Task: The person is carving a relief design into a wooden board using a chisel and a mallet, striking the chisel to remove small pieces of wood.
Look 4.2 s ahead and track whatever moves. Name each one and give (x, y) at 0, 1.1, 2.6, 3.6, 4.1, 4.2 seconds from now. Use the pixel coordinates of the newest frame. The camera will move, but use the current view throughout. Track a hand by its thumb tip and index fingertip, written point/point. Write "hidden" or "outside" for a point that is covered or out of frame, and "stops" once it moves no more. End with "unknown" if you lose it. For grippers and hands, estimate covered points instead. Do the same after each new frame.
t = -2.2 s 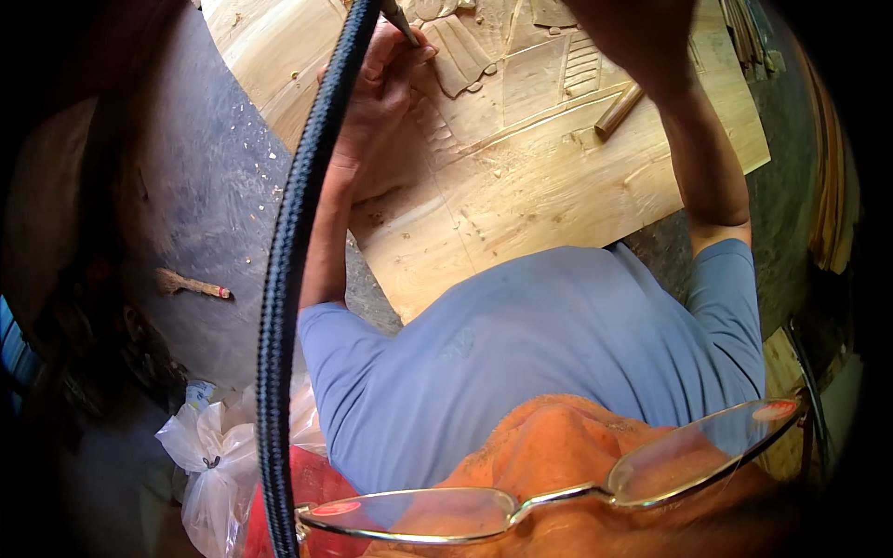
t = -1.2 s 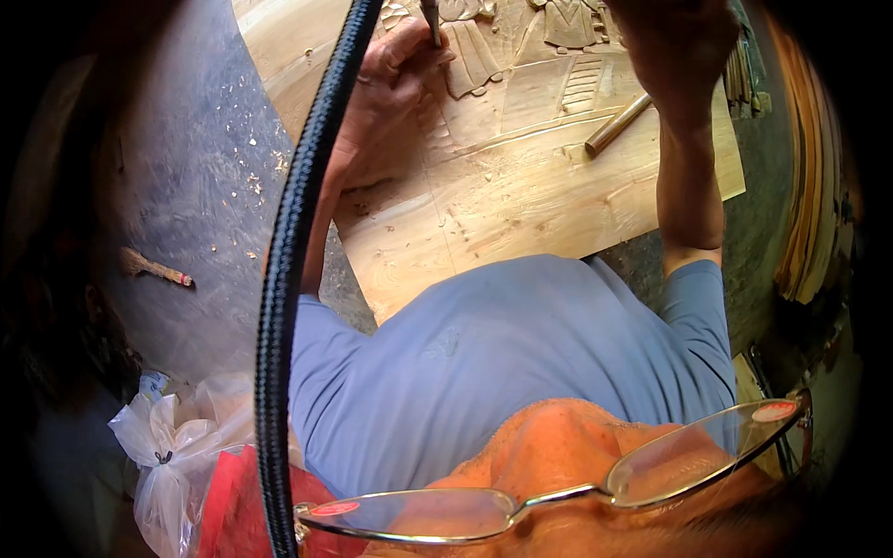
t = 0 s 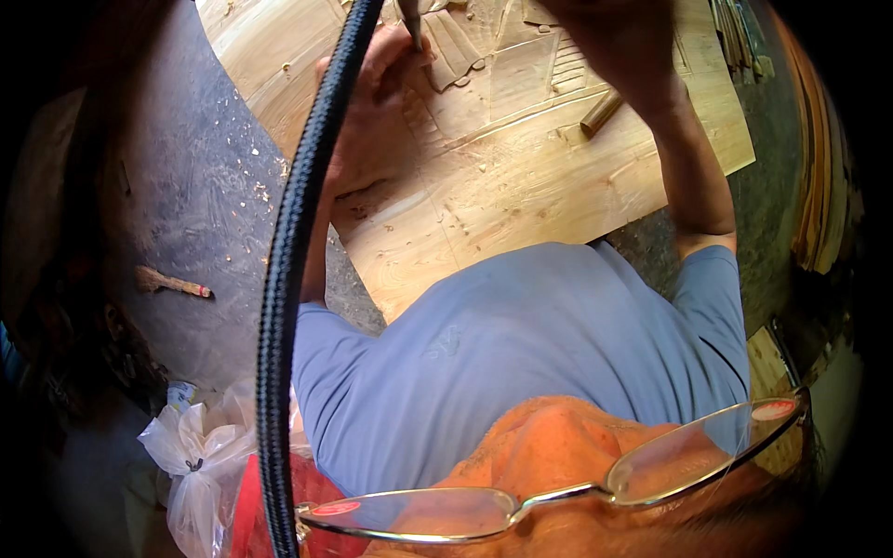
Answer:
dark metal carving chisel: (412, 21) (417, 49) outside outside outside outside
wooden mallet: hidden (483, 8) (750, 28) (740, 24) stops
left hand: (420, 54)/(418, 46) (421, 65)/(422, 54) outside outside outside outside
right hand: outside outside (703, 14)/(729, 13) (686, 12)/(716, 8) stops

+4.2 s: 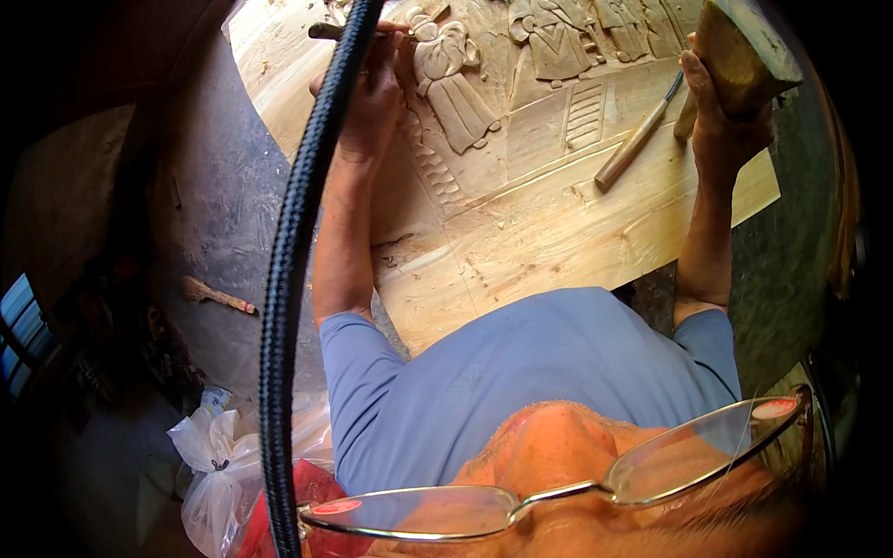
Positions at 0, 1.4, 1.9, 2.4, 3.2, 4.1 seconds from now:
dark metal carving chisel: (347, 33) (409, 11) (320, 39) (336, 37) (348, 24) (329, 39)
wooden mallet: (744, 59) outside hidden hidden outside outside
left hand: (391, 40)/(395, 27) (423, 32)/(413, 30) (374, 35)/(362, 36) (386, 39)/(373, 42) (388, 39)/(379, 36) (382, 40)/(373, 42)
right hand: (688, 52)/(719, 43) outside outside outside outside outside

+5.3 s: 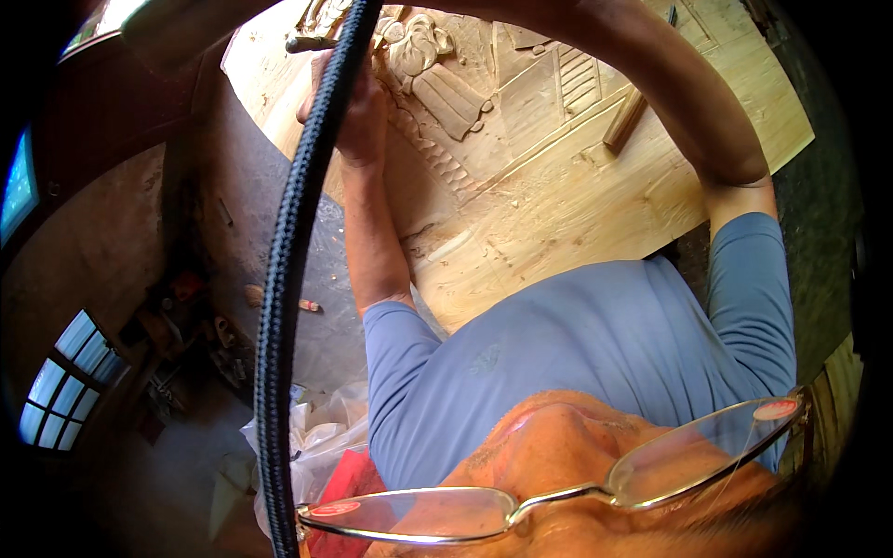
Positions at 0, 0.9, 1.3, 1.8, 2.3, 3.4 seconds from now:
wooden mallet: (195, 28) (268, 34) (268, 17) (268, 14) (266, 12) (296, 18)
left hand: (363, 45)/(352, 46) (372, 44)/(363, 46) (363, 44)/(353, 47) (362, 41)/(351, 42) (368, 36)/(357, 39) (376, 30)/(364, 34)

